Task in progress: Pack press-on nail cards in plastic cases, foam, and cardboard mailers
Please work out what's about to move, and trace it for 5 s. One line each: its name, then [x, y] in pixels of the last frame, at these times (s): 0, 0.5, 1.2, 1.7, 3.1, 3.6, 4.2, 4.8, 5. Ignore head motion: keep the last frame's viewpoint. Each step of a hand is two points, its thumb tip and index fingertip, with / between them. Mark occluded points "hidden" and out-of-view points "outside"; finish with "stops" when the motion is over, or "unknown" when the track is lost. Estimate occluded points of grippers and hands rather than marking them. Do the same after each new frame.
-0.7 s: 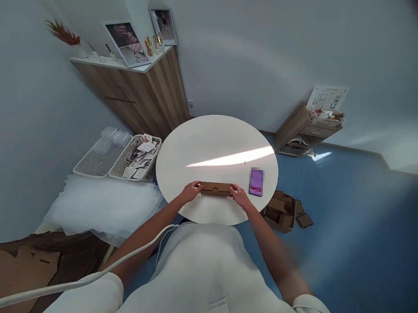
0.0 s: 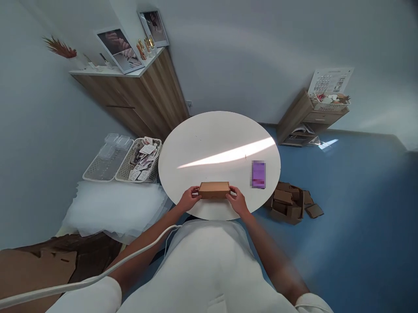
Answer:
brown cardboard mailer box: [214, 190] [211, 196] [210, 198] [222, 202] [303, 194] hidden hidden hidden hidden
left hand: [202, 197]/[200, 188] [200, 205]/[198, 193] [199, 199]/[197, 189] [213, 199]/[211, 188] [266, 210]/[260, 205] [196, 215]/[196, 210] [129, 238]/[133, 230] [120, 184]/[122, 178] [127, 179]/[130, 173]
right hand: [228, 195]/[228, 187] [221, 205]/[225, 194] [219, 203]/[224, 192] [229, 206]/[236, 198] [281, 222]/[281, 214] [213, 212]/[212, 207] [153, 225]/[154, 219] [133, 177]/[137, 174] [132, 175]/[137, 173]

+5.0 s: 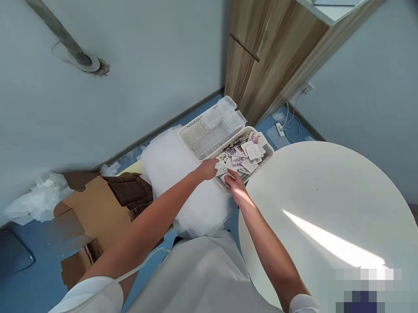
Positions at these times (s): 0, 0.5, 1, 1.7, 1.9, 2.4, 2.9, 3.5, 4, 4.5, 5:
card of dark press-on nails: [221, 168] [222, 171] [224, 171] [230, 259] [245, 296] outside outside outside outside outside outside
left hand: [216, 171]/[219, 163] [216, 171]/[220, 164] [218, 172]/[220, 162] [224, 252]/[225, 236] [240, 284]/[242, 268] outside outside outside outside outside outside/[337, 310]
right hand: [225, 177]/[227, 170] [225, 173]/[225, 169] [229, 175]/[230, 170] [241, 272]/[244, 254] outside/[258, 291] outside outside outside outside outside outside

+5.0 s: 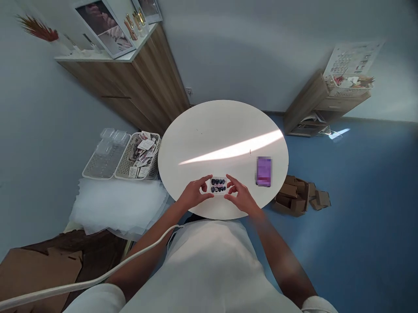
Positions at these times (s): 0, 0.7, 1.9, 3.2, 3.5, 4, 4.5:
card of dark press-on nails: [218, 185] [193, 178] [176, 185] [170, 171] stops
left hand: [212, 196]/[212, 177] [185, 190]/[187, 173] [173, 195]/[174, 182] [167, 191]/[164, 181] [167, 212]/[168, 205] [146, 229]/[147, 219] [109, 237]/[112, 226]
right hand: [226, 196]/[226, 175] [198, 187]/[201, 171] [175, 195]/[186, 182] [175, 201]/[184, 184] [189, 209]/[195, 195] [179, 216]/[180, 206] [132, 234]/[136, 224]

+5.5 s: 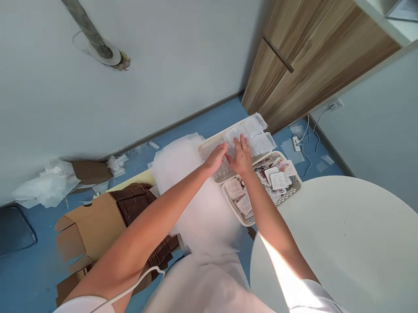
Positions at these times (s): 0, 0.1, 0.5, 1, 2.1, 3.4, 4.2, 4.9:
clear hinged plastic case: [233, 139] [231, 138] [231, 142] [220, 167] outside outside outside outside
left hand: [225, 145]/[227, 144] [226, 143]/[226, 142] [227, 144]/[222, 143] [216, 172]/[210, 162] outside outside outside outside
right hand: [228, 158]/[233, 140] [226, 159]/[229, 141] [229, 157]/[235, 141] [219, 182]/[224, 170] outside outside outside outside

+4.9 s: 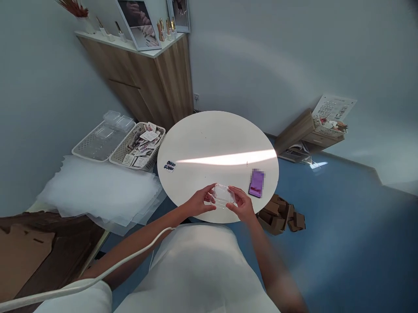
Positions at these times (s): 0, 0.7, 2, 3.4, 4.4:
clear hinged plastic case: [221, 197] [220, 196] [211, 192] [214, 184] [214, 184]
left hand: [215, 209]/[217, 185] [214, 214]/[213, 190] [204, 207]/[205, 193] [165, 169]/[167, 162] [166, 172]/[170, 163]
right hand: [227, 206]/[228, 188] [226, 193]/[226, 187] [213, 206]/[216, 195] [176, 178]/[179, 171] [173, 176]/[177, 166]

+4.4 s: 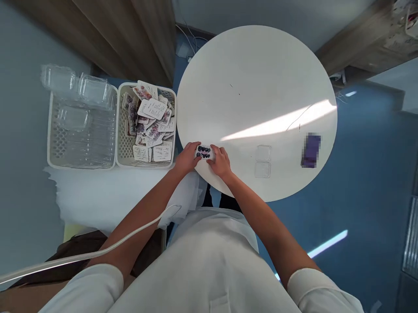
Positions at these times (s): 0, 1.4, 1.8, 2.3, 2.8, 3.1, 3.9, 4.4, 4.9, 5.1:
card of dark press-on nails: [204, 151] [263, 171] [263, 169] [262, 171] [270, 178] [281, 190] [280, 216] [279, 221] [276, 217] [278, 212]
clear hinged plastic case: [263, 162] [263, 162] [263, 163] [261, 164] [270, 172] [283, 184] [281, 213] [278, 221] [275, 216] [278, 211]
left hand: [200, 158]/[202, 145] [257, 179]/[259, 164] [257, 179]/[256, 160] [256, 177]/[250, 167] [265, 182]/[257, 172] [277, 197]/[269, 182] [268, 219]/[265, 203] [269, 226]/[265, 215] [269, 229]/[263, 217] [273, 225]/[265, 205]
right hand: [210, 161]/[211, 147] [266, 177]/[266, 163] [266, 177]/[266, 163] [267, 181]/[265, 164] [273, 188]/[274, 171] [296, 190]/[288, 177] [305, 219]/[294, 202] [297, 223]/[288, 206] [289, 230]/[279, 210] [290, 222]/[283, 207]

